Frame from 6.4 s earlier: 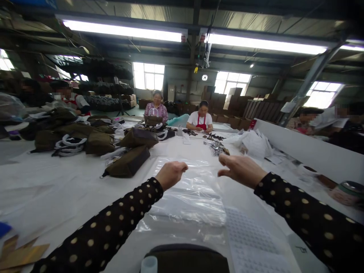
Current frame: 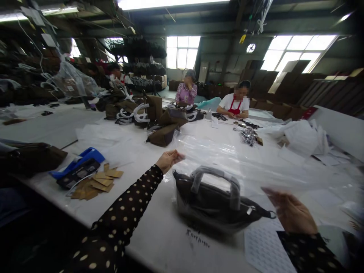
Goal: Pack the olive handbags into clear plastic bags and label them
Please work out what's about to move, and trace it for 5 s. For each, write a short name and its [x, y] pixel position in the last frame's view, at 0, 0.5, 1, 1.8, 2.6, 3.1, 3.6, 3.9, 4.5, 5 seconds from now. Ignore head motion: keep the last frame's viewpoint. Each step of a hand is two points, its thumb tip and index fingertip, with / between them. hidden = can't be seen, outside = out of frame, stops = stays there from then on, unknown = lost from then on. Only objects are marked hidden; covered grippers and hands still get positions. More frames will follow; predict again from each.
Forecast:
olive handbag with wrapped handles: [215, 206] [210, 184] [201, 195] [204, 190] stops
clear plastic bag: [219, 193] [214, 197] [207, 216] [266, 206] stops
sheet of white labels: [270, 254] [270, 254] [270, 254] [270, 254] [277, 253] [292, 255] [302, 256] stops
left hand: [179, 150]/[182, 154] [174, 180]/[170, 188] unknown
right hand: [280, 196]/[275, 194] [256, 217]/[251, 217] [263, 264]/[251, 250] [284, 243]/[281, 239] [274, 227]/[271, 226] [271, 222]/[272, 222] [279, 228]/[279, 230] [278, 227]/[278, 226] [272, 223]/[273, 226] [270, 223]/[272, 223]

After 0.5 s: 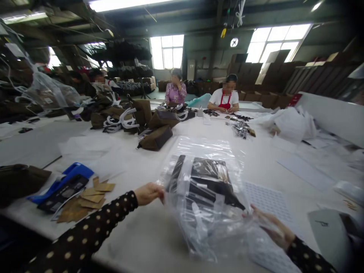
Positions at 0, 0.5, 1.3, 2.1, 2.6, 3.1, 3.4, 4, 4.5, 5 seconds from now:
olive handbag with wrapped handles: [206, 186] [199, 198] [201, 193] stops
clear plastic bag: [208, 205] [205, 224] [264, 206] stops
sheet of white labels: [273, 246] [273, 246] [273, 246] [281, 247] [296, 248] [305, 248] [306, 247] [305, 246] [308, 247] [305, 244]
right hand: [255, 216]/[251, 216] [268, 266]/[255, 251] [287, 236]/[283, 233] [275, 221]/[272, 220] [272, 217]/[273, 216] [281, 223]/[280, 225] [279, 221]/[279, 220] [273, 218]/[274, 220] [271, 218]/[272, 217] [277, 219]/[274, 223]

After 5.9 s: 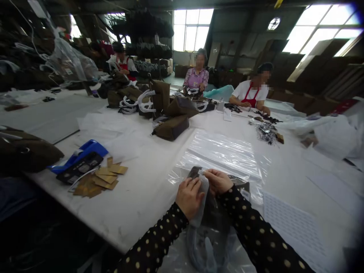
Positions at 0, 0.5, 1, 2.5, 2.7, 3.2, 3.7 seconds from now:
olive handbag with wrapped handles: [216, 206] [216, 206] [216, 206] [230, 210] [227, 218] [266, 266] [249, 208]
clear plastic bag: [213, 227] [213, 227] [213, 227] [228, 195] [225, 205] [244, 224] [240, 184]
left hand: [203, 193]/[202, 181] [210, 198]/[207, 182] [208, 188]/[206, 179] [166, 210]/[175, 174] [178, 185]/[173, 155] [194, 142]/[195, 144] [194, 90]/[197, 97]
right hand: [204, 171]/[205, 176] [202, 169]/[204, 174] [206, 170]/[206, 176] outside/[355, 220] outside/[326, 247] outside outside

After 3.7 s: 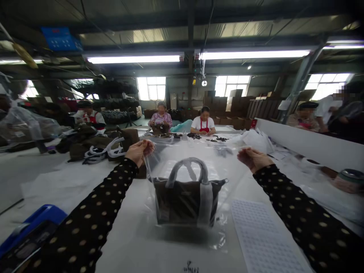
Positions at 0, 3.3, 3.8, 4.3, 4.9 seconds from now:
olive handbag with wrapped handles: [187, 201] [241, 201] [241, 201] [203, 224] [184, 228]
clear plastic bag: [191, 191] [252, 200] [252, 200] [208, 244] [185, 258]
right hand: [245, 147]/[245, 149] outside outside [280, 239]/[277, 228] [184, 231]/[179, 221]

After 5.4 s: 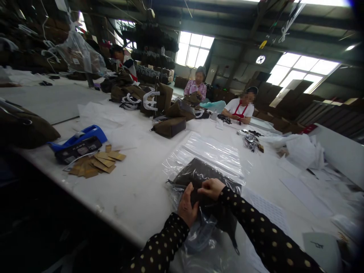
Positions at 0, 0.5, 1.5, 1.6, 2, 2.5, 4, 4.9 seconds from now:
clear plastic bag: [206, 212] [208, 212] [214, 209] [214, 209] [214, 209] [214, 209] [212, 213] [205, 209]
piece of clear tape: hidden hidden [227, 215] [228, 216] [228, 221] [224, 248] hidden hidden
left hand: [196, 202]/[191, 187] [196, 202]/[197, 190] [227, 220]/[226, 216] [227, 220]/[226, 218] [227, 223]/[228, 222] [229, 240]/[236, 245] [183, 251]/[184, 257] [205, 237]/[206, 217]
right hand: [198, 189]/[205, 193] [214, 178]/[218, 174] [231, 218]/[231, 208] [230, 221]/[232, 211] [232, 227]/[237, 218] [230, 252]/[222, 253] [253, 261]/[261, 253] [227, 229]/[232, 235]

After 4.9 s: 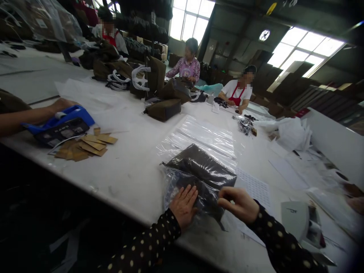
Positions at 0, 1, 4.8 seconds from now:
left hand: [197, 208]/[198, 192] [177, 199]/[174, 187] [186, 227]/[190, 215]
right hand: [218, 200]/[221, 205] [211, 199]/[208, 195] [238, 160]/[222, 146]

